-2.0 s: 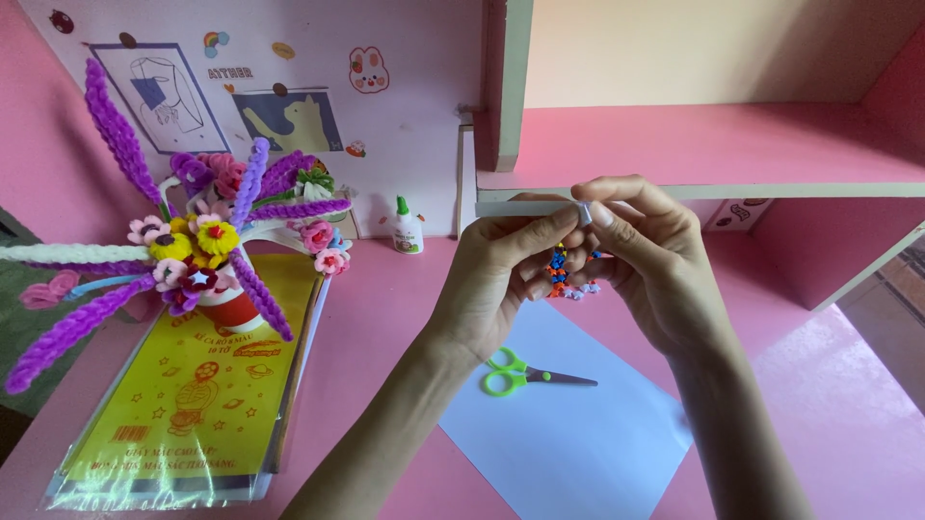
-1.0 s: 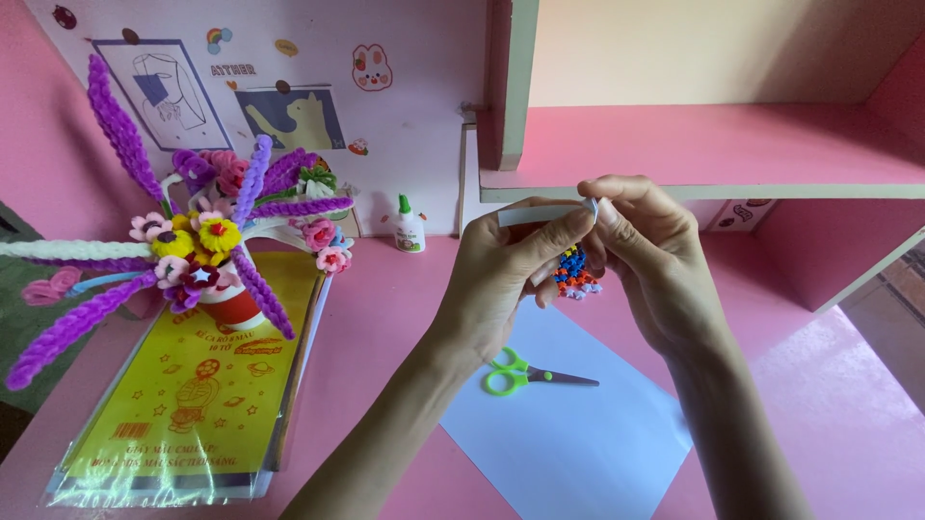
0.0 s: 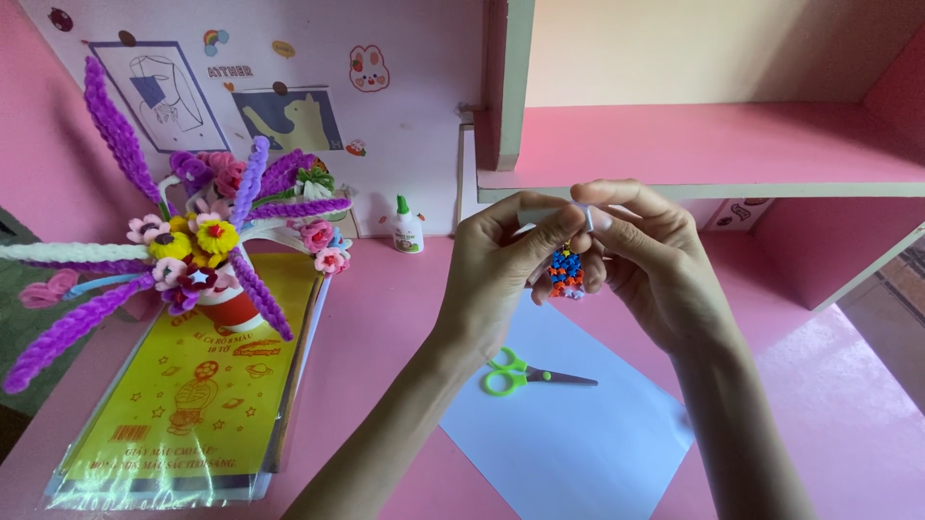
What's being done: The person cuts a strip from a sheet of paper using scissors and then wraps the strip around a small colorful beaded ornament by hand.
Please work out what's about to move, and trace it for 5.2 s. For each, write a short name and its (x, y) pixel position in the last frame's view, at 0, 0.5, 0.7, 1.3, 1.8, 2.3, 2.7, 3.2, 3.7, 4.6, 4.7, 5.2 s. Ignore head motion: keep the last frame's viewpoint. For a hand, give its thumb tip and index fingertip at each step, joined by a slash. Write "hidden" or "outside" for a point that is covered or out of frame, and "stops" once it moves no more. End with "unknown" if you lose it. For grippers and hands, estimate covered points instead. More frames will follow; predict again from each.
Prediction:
white paper strip: (578, 214) (590, 207) (590, 207) (585, 213) (590, 205) (590, 211) (590, 204) (579, 209) (630, 178) (576, 208) (574, 208) (562, 211)
green-handled scissors: (529, 374) (529, 374) (529, 374) (529, 374) (529, 374) (529, 374) (529, 374) (529, 374) (529, 374) (540, 308) (539, 309) (533, 303)
left hand: (580, 210)/(579, 228) (571, 206)/(580, 219) (573, 209)/(580, 224) (578, 211)/(577, 233) (575, 211)/(583, 220) (580, 214)/(580, 225) (569, 208)/(579, 219) (565, 210)/(580, 206) (519, 297)/(524, 314) (519, 348)/(515, 347) (520, 346)/(525, 349) (533, 349)/(503, 357)
right hand: (593, 220)/(576, 200) (608, 208)/(592, 194) (611, 203)/(590, 195) (598, 214)/(566, 202) (604, 211)/(588, 191) (599, 213)/(586, 207) (593, 209)/(588, 204) (593, 213)/(580, 197) (625, 189)/(629, 198) (591, 206)/(590, 229) (591, 204)/(589, 228) (577, 208)/(577, 232)

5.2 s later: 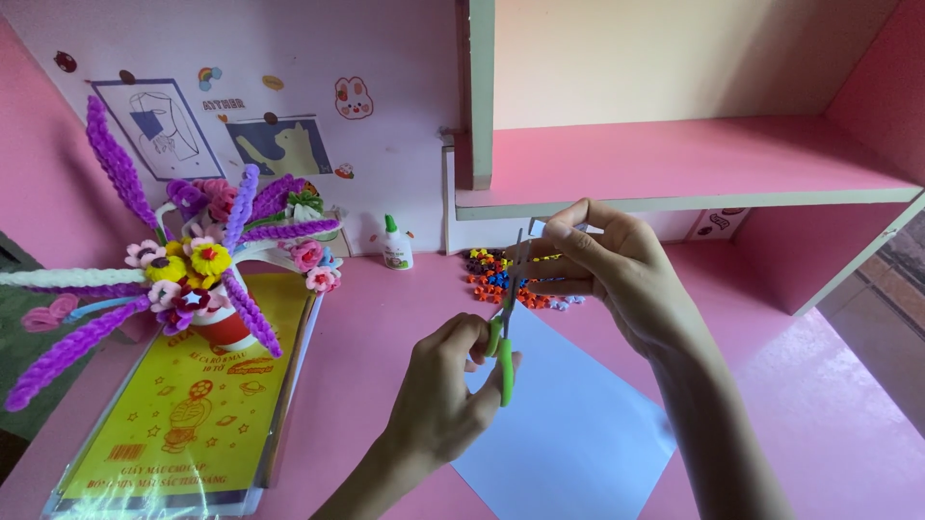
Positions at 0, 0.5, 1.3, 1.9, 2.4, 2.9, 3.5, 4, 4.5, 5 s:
white paper strip: (538, 228) (534, 228) (573, 211) (570, 214) (567, 211) (547, 248) stops
green-handled scissors: (507, 315) (501, 314) (409, 357) (374, 332) stops
left hand: (518, 360)/(490, 368) (506, 342)/(481, 364) (402, 378)/(384, 387) (436, 437)/(404, 375) (351, 480)/(368, 465) (526, 240)/(531, 266) (540, 236)/(546, 251) (532, 246)/(543, 240) (531, 236)/(542, 250) (535, 240)/(550, 250)
right hand: (551, 225)/(553, 247) (540, 235)/(543, 250) (584, 215)/(581, 197) (581, 217)/(588, 209) (580, 217)/(578, 206) (564, 250)/(562, 224) (544, 254)/(546, 223) (549, 246)/(549, 220) (543, 255)/(551, 217) (543, 248)/(546, 233)

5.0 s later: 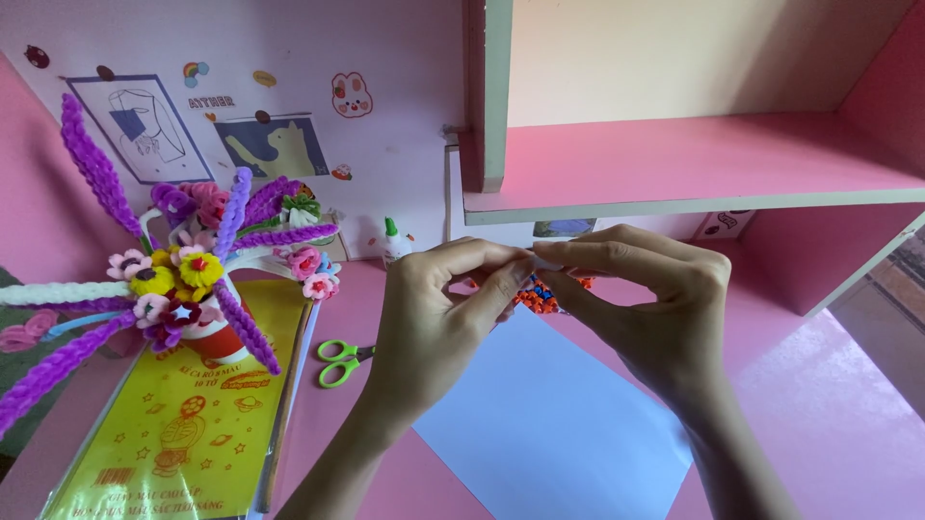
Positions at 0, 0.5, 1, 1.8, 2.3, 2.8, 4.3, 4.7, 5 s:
white paper strip: (542, 261) (537, 268) (543, 273) (529, 285) (532, 285) (531, 291) (528, 293) (532, 286) (531, 285)
left hand: (527, 259)/(544, 270) (527, 269)/(540, 283) (526, 272)/(530, 287) (516, 285)/(504, 316) (519, 285)/(512, 316) (518, 292)/(508, 327) (524, 295)/(507, 326) (518, 289)/(508, 320) (515, 291)/(503, 324)
right hand: (536, 267)/(540, 251) (532, 287)/(534, 262) (537, 291)/(534, 255) (524, 299)/(519, 271) (525, 296)/(524, 273) (533, 302)/(523, 274) (534, 301)/(516, 276) (528, 297)/(523, 270) (524, 304)/(525, 267)

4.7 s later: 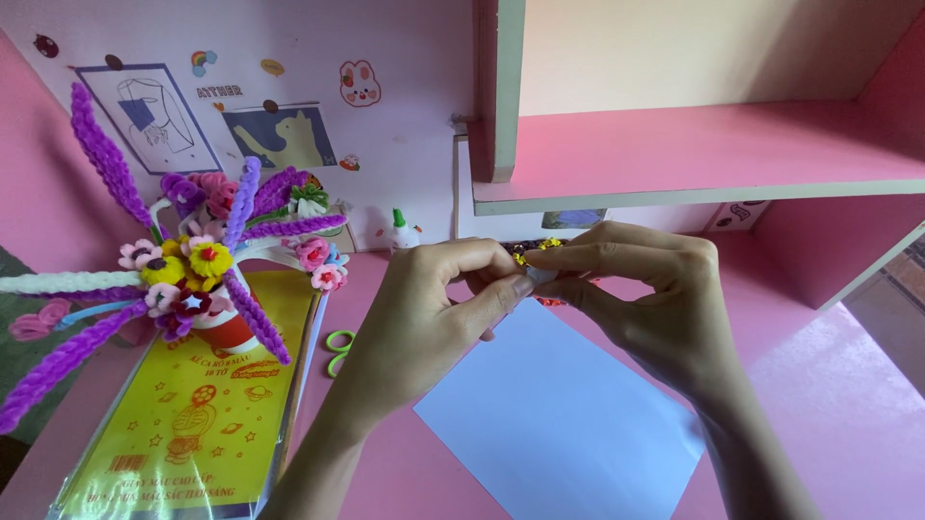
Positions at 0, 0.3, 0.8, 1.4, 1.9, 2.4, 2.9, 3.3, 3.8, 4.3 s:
white paper strip: (541, 274) (540, 274) (541, 276) (541, 293) (536, 291) (531, 297) (535, 291) (538, 292) (541, 293) (530, 293)
left hand: (526, 278)/(516, 309) (524, 280)/(512, 313) (525, 280)/(517, 313) (526, 291)/(512, 321) (522, 293)/(515, 320) (521, 303)/(511, 326) (527, 297)/(512, 325) (524, 295)/(514, 323) (526, 297)/(514, 320) (517, 298)/(504, 325)
right hand: (537, 286)/(532, 258) (532, 293)/(533, 256) (534, 288)/(537, 260) (526, 298)/(527, 277) (525, 309)/(521, 272) (528, 305)/(517, 272) (533, 295)/(529, 270) (526, 307)/(527, 275) (538, 309)/(532, 279) (546, 287)/(532, 285)

